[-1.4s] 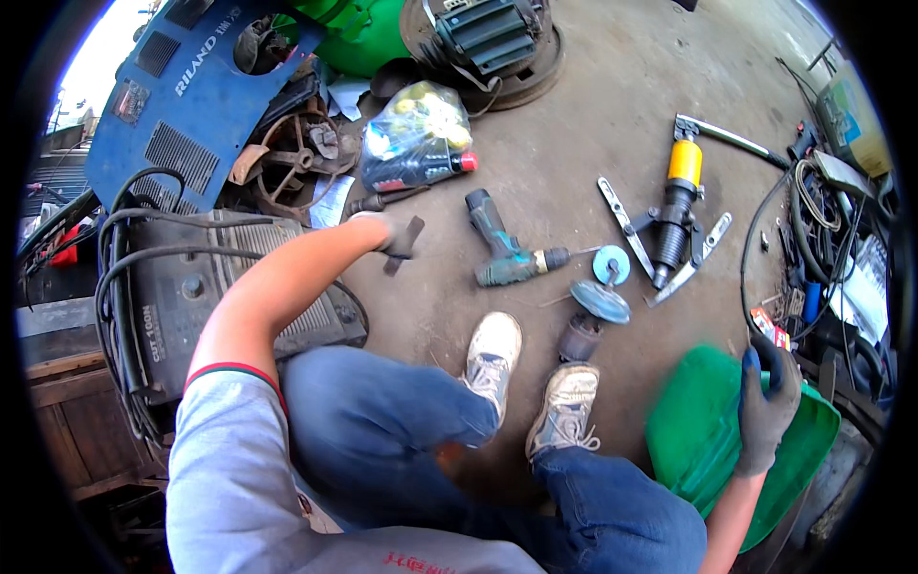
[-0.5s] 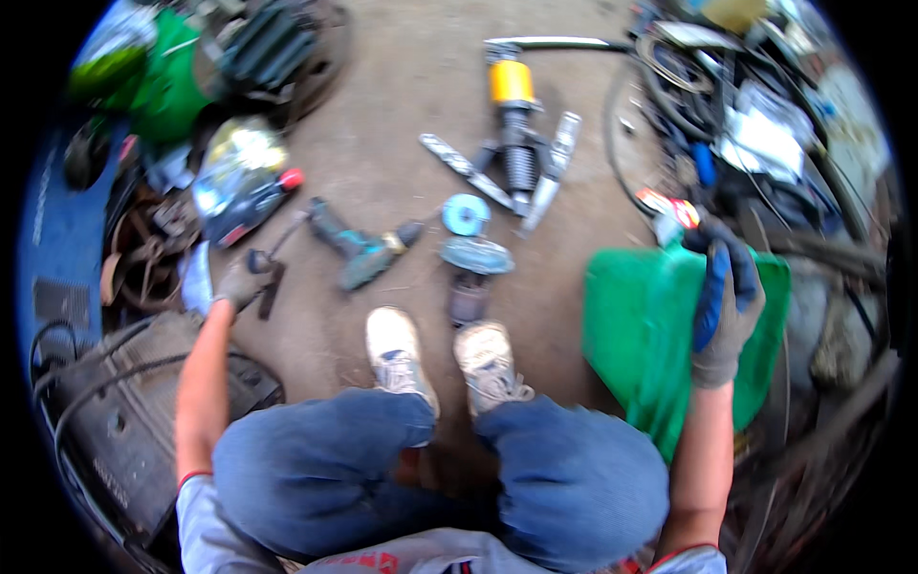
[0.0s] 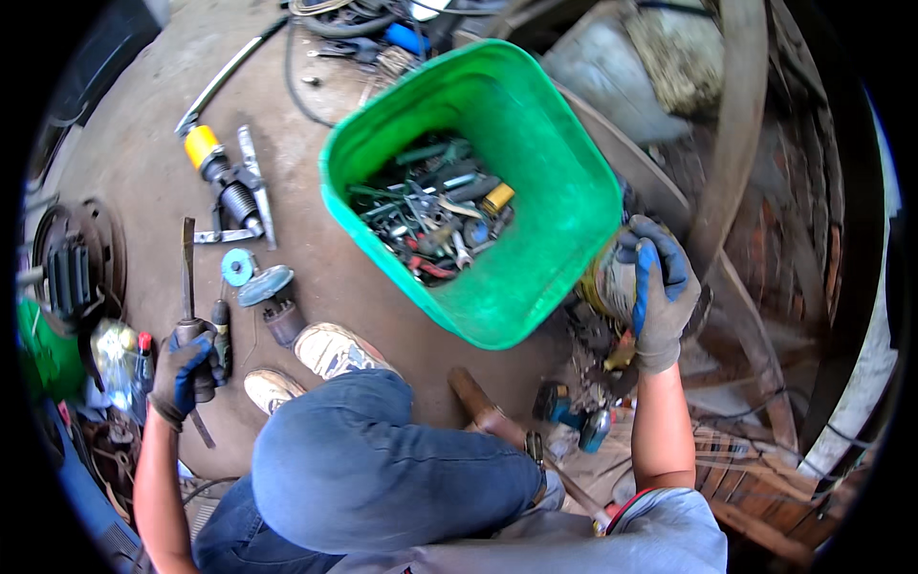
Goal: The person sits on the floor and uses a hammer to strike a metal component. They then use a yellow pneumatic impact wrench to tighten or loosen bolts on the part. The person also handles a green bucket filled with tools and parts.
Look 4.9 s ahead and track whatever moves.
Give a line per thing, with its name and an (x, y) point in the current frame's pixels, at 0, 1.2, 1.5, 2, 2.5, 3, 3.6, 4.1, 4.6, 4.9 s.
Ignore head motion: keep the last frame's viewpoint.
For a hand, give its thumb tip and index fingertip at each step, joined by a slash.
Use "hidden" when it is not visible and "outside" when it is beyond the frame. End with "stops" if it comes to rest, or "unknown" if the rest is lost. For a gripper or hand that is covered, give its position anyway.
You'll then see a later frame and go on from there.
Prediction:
impact screwdriver with flat blade: (189, 316) (270, 358) (277, 332) (295, 308) (277, 294) (296, 302) (275, 311) (358, 280) (363, 272) (363, 272)
motor rotor with shaft: (284, 321) (284, 321) (284, 321) (284, 321) (293, 304) (298, 305) (300, 303) (297, 303) (292, 309) (288, 328)
round blue motor end cover: (265, 286) (265, 286) (265, 286) (265, 286) (281, 282) (285, 283) (283, 282) (283, 282) (274, 290) (266, 294)
left hand: (207, 342)/(208, 338) (280, 338)/(294, 348) (280, 303)/(310, 313) (308, 300)/(327, 295) (319, 308)/(283, 307) (322, 304)/(289, 306) (318, 308)/(286, 310) (321, 306)/(282, 307) (312, 306)/(281, 313) (282, 307)/(274, 305)
right hand: (644, 247)/(640, 226) (601, 319)/(594, 307) (537, 328)/(523, 295) (319, 347)/(319, 296) (310, 307)/(328, 292) (336, 326)/(334, 294) (307, 345)/(310, 301) (374, 324)/(383, 270) (414, 315)/(421, 268) (415, 316)/(419, 268)

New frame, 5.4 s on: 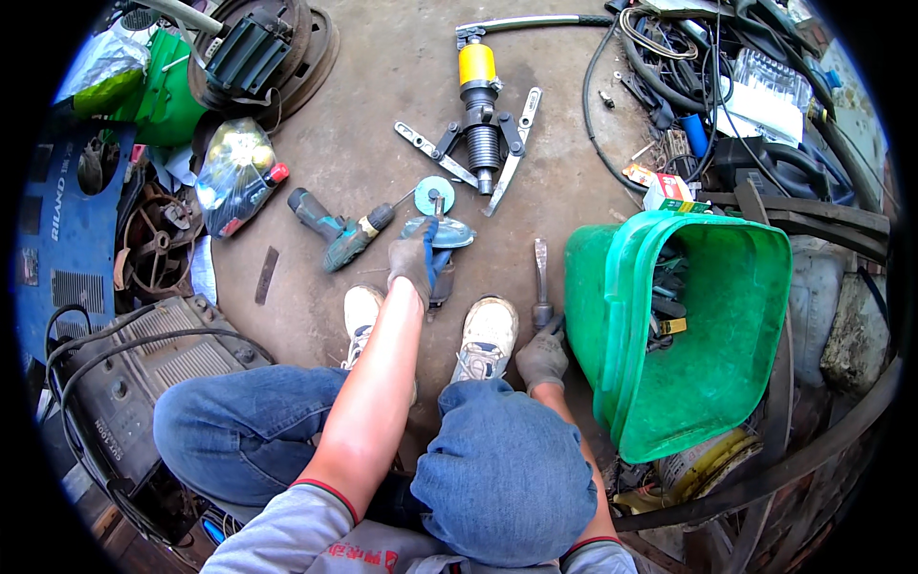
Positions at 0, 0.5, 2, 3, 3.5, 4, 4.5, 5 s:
motor rotor with shaft: (436, 278) (430, 282) (459, 282) (422, 261) (419, 230) (407, 196) (418, 225) (432, 261)
round blue motor end cover: (438, 232) (433, 268) (401, 261) (441, 269) (435, 256) (406, 224) (420, 243) (437, 267)
ball-peen hammer: hidden hidden hidden hidden hidden (460, 521) (460, 521) (483, 500)
left hand: (430, 221)/(432, 220) (413, 266)/(417, 251) (380, 267)/(397, 252) (403, 286)/(415, 241) (395, 207)/(414, 188) (373, 182)/(393, 157) (408, 187)/(417, 151) (438, 264)/(419, 235)
right hand: (530, 346)/(566, 315) (526, 341)/(562, 315) (499, 291)/(492, 285) (478, 322)/(482, 302) (469, 461)/(478, 444) (476, 544)/(483, 533) (411, 523)/(408, 519) (498, 438)/(494, 433)

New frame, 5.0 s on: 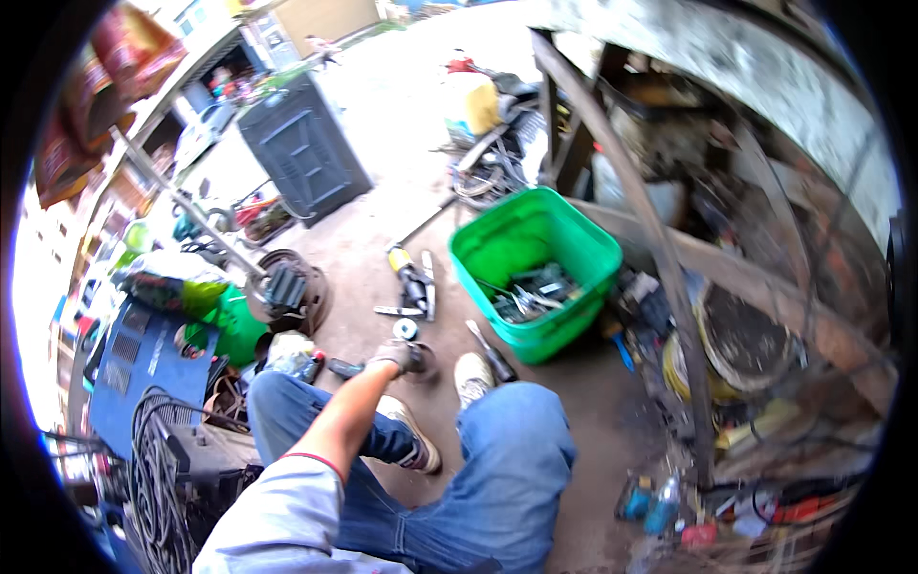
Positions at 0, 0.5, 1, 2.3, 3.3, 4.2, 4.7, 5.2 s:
motor rotor with shaft: (412, 356) (415, 357) (400, 358) (398, 351) (396, 358) stops
ball-peen hammer: (561, 545) (554, 485) (544, 415) (442, 380) (427, 356) (425, 335) (427, 346) (429, 369)
left hand: (416, 357)/(403, 352) (422, 362)/(420, 357) (397, 363)/(396, 351) (396, 361)/(395, 345) (396, 364)/(395, 347) (389, 366)/(387, 357) stops
right hand: (535, 475)/(533, 478) (470, 389)/(479, 389) (516, 422)/(532, 419) (447, 394)/(460, 391) (435, 375)/(443, 368) (433, 370)/(444, 363) (432, 376)/(445, 371) (434, 392)/(446, 388)

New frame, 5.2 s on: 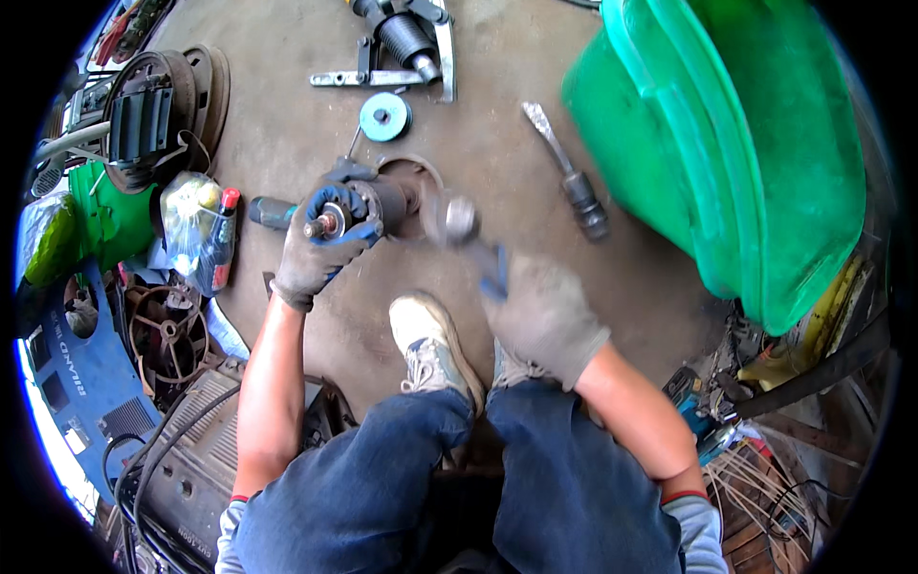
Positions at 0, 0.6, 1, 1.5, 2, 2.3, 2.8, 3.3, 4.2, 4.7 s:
motor rotor with shaft: (374, 207) (380, 208) (378, 201) (387, 201) (390, 203) (386, 208) (390, 208) (374, 208) (378, 260) (455, 267)
ball-peen hammer: (469, 238) (475, 191) (473, 267) (471, 249) (454, 223) (459, 143) (473, 152) (514, 237) (597, 317) (597, 317)
left hand: (373, 229)/(357, 206) (380, 239)/(360, 217) (380, 227)/(363, 202) (386, 228)/(377, 199) (389, 232)/(381, 198) (383, 241)/(366, 213) (379, 242)/(366, 211) (364, 240)/(347, 214) (340, 252)/(378, 234) (419, 259)/(462, 257)
right hand: (484, 287)/(501, 265) (491, 260)/(504, 239) (494, 299)/(506, 288) (494, 275)/(504, 264) (475, 251)/(489, 232) (476, 219)/(491, 209) (481, 219)/(496, 207) (517, 281)/(526, 275) (483, 307)/(495, 249) (484, 234)/(481, 244)

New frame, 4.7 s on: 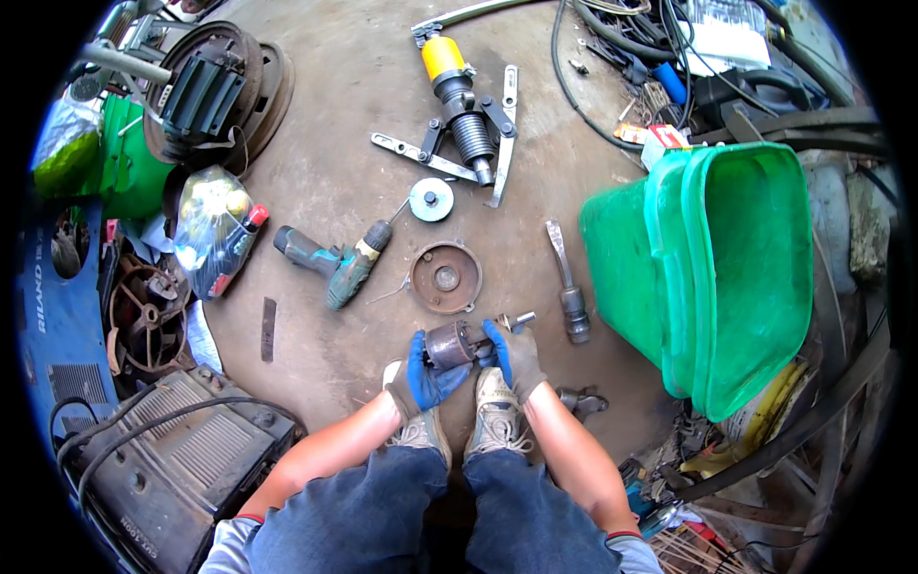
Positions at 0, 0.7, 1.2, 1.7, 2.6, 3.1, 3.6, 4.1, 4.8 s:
motor rotor with shaft: (452, 344) (466, 346) (472, 348) (457, 339) stops
yellow hydraulic gear puller: (456, 95) (456, 95) (474, 89) (482, 98) (481, 186) (732, 567) (660, 469) (632, 482) (591, 457)
left hand: (417, 329)/(454, 336) (442, 348)/(456, 387) (460, 378)/(459, 387) (441, 358)/(432, 366) (499, 237)/(500, 159) (590, 363)/outside (476, 355)/(489, 284) (503, 379)/(495, 329) (463, 405)/(454, 355)
right hand: (484, 322)/(478, 329) (476, 108)/(500, 122) (435, 88)/(477, 68) (455, 94)/(476, 86) (445, 165)/(433, 103) unknown

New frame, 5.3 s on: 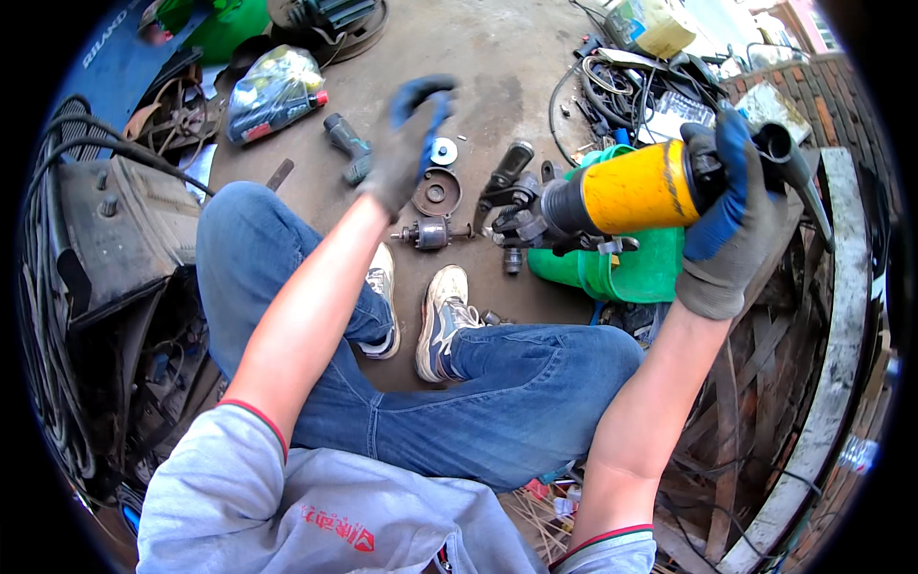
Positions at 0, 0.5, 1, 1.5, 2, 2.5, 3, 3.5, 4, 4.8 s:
yellow hydraulic gear puller: (581, 201) (588, 192) (596, 210) (588, 215) (580, 218) (574, 192) (587, 200) (549, 199) (575, 183) (581, 170)
left hand: (429, 95)/(448, 92) (501, 156)/(515, 166) (458, 148)/(479, 165) (546, 285)/(549, 274) (517, 120)/(533, 123) (491, 200)/(502, 197) (463, 73)/(490, 75) (552, 149)/(589, 174) (458, 179)/(478, 182) (571, 230)/(592, 141)
right hand: (736, 129)/(727, 112) (730, 116)/(722, 99) (747, 159)/(735, 141) (718, 148)/(731, 148) (718, 180)/(725, 170) (674, 133)/(689, 134) (704, 150)/(712, 141) (655, 117)/(689, 108) (651, 84)/(668, 97) (607, 94)/(647, 84)

